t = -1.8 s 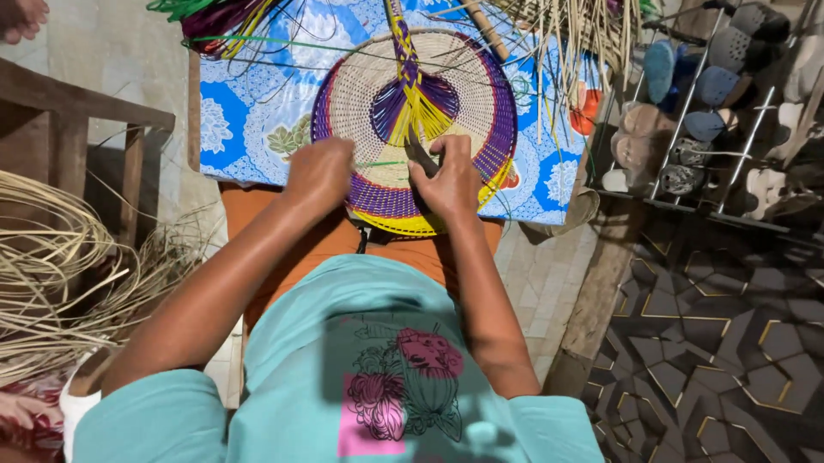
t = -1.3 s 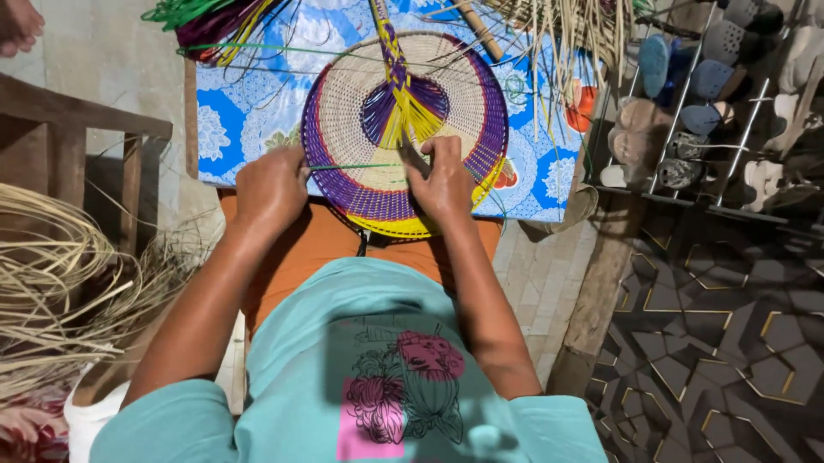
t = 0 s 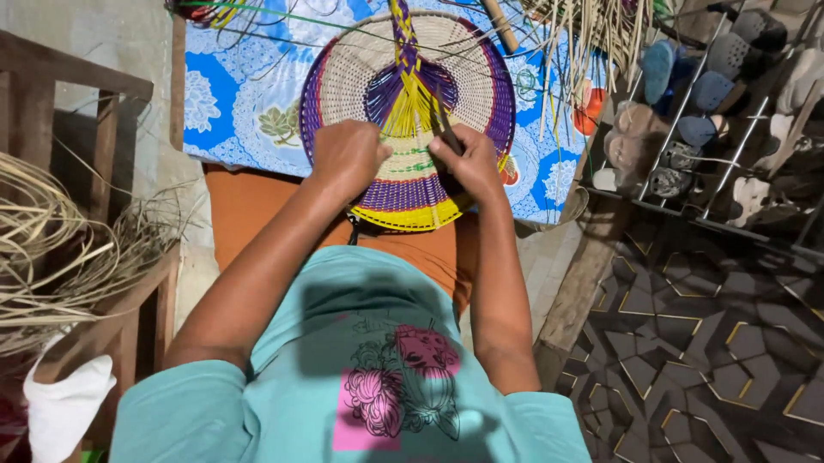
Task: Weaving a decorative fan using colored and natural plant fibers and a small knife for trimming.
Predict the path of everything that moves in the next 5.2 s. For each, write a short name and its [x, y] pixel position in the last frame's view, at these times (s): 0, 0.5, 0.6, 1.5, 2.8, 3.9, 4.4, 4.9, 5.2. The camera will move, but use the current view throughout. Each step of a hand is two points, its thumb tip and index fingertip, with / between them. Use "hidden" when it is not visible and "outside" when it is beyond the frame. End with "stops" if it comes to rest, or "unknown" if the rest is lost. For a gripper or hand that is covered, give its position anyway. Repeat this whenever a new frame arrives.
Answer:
small dark knife: [448, 134] [445, 135] [445, 134] [445, 133] [445, 135] [446, 136] [403, 154] [482, 150] [477, 148]
thin green fiber strand: [397, 153] [339, 154] [324, 158] [304, 153] [393, 152] [393, 152] [383, 146] [410, 146] [417, 144]
left hand: [389, 151]/[369, 151] [306, 154]/[298, 155] [269, 160]/[258, 163] [242, 148]/[235, 156] [386, 161]/[368, 154] [384, 156]/[377, 153] [378, 151]/[374, 155] [391, 161]/[398, 143] [405, 149]/[400, 143]
right hand: [429, 141]/[436, 144] [431, 153]/[438, 151] [428, 152]/[438, 151] [432, 142]/[442, 150] [432, 147]/[438, 149] [429, 150]/[435, 145] [410, 164]/[406, 155] [480, 150]/[479, 157] [462, 155]/[463, 161]

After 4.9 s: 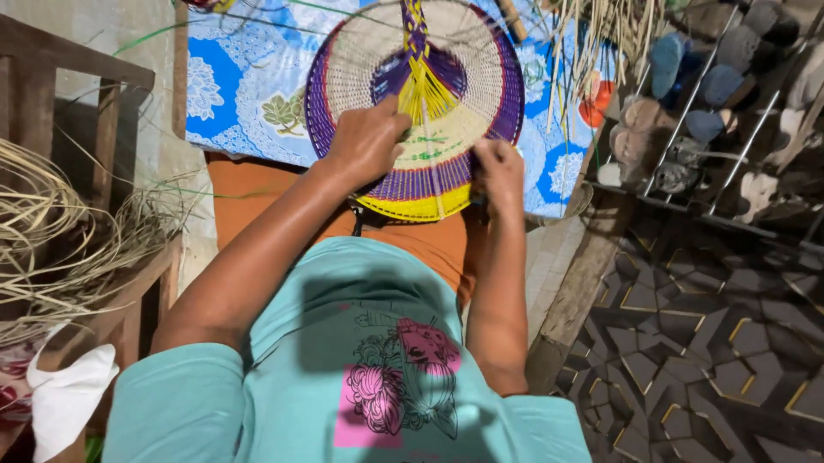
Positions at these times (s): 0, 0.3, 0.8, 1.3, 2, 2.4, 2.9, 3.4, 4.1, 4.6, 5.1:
small dark knife: [487, 141] [482, 140] [485, 141] [485, 140] [453, 129] [452, 128] [453, 129] [452, 128] [448, 123] [453, 119] [415, 162]
thin green fiber strand: [415, 136] [422, 134] [422, 137] [393, 138] [394, 130] [383, 128] [380, 129] [381, 130] [391, 137] [383, 137] [405, 128]
left hand: [395, 151]/[402, 134] [410, 140]/[405, 134] [414, 144]/[409, 136] [376, 68]/[377, 77] [385, 141]/[378, 138] [367, 138]/[357, 138] [361, 136]/[354, 137] [364, 141]/[357, 138] [384, 114]/[387, 115] [373, 65]/[382, 84] [395, 137]/[390, 132]
right hand: [485, 141]/[484, 149] [466, 147]/[467, 153] [468, 145]/[471, 161] [467, 147]/[469, 157] [433, 136]/[438, 138] [437, 137]/[439, 140] [437, 138]/[440, 141] [431, 138]/[440, 142] [438, 126]/[448, 148] [451, 128]/[447, 147] [428, 182]/[420, 156]

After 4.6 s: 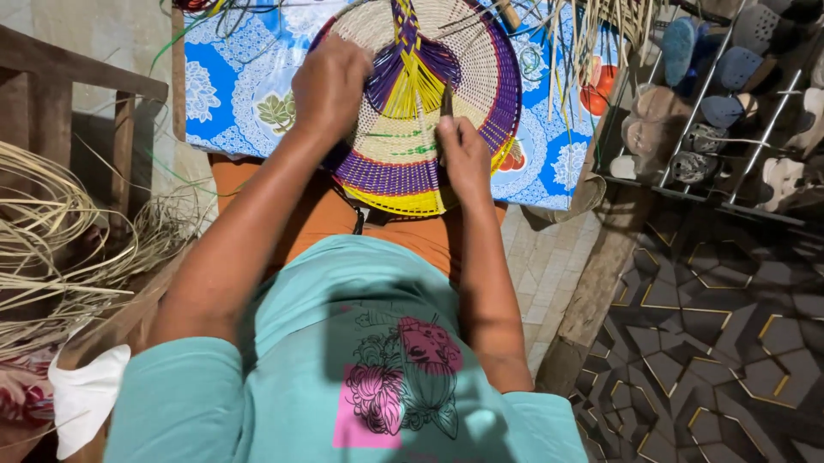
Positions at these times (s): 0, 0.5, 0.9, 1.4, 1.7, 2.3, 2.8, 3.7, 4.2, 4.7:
round woven fan: [411, 100] [413, 102] [414, 103] [412, 104] [413, 103] [413, 101] [409, 104] [409, 104] [409, 104] [391, 108]
small dark knife: [445, 113] [409, 159] [409, 162] [406, 162] [405, 162] [406, 161] [436, 152] [424, 147] [591, 151] [552, 170]
thin green fiber strand: [376, 134] [400, 125] [391, 126] [402, 127] [402, 127] [401, 124] [400, 147] [407, 154] [437, 164] [519, 204]
left hand: [363, 63]/[372, 81] [390, 135]/[385, 130] [376, 130]/[358, 137] [389, 137]/[381, 142] [388, 138]/[381, 141] [389, 131]/[385, 128] [410, 180]/[403, 163] [400, 169]/[395, 168] [350, 155]/[342, 157] [352, 220]/[362, 218]
right hand: [443, 122]/[442, 143] [423, 178]/[415, 152] [421, 182]/[410, 154] [423, 181]/[409, 155] [423, 182]/[409, 156] [422, 174]/[408, 156] [408, 171]/[402, 159] [414, 157]/[429, 190] [593, 135]/[571, 176] [587, 215]/[595, 207]

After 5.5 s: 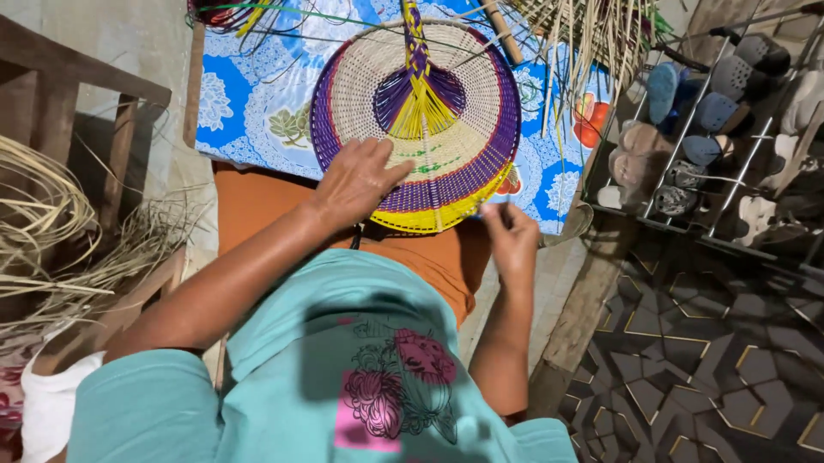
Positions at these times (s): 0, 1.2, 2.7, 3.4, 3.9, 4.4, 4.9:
small dark knife: [503, 213] [493, 189] [486, 203] [486, 209] stops
thin green fiber strand: [457, 184] [423, 155] [415, 169] stops
left hand: [400, 175]/[405, 165] [403, 140]/[392, 144] [342, 146]/[351, 106] [333, 147]/[345, 119] stops
right hand: [482, 205]/[483, 214] [482, 170]/[474, 175] [477, 177]/[472, 184] [475, 187]/[469, 194] stops

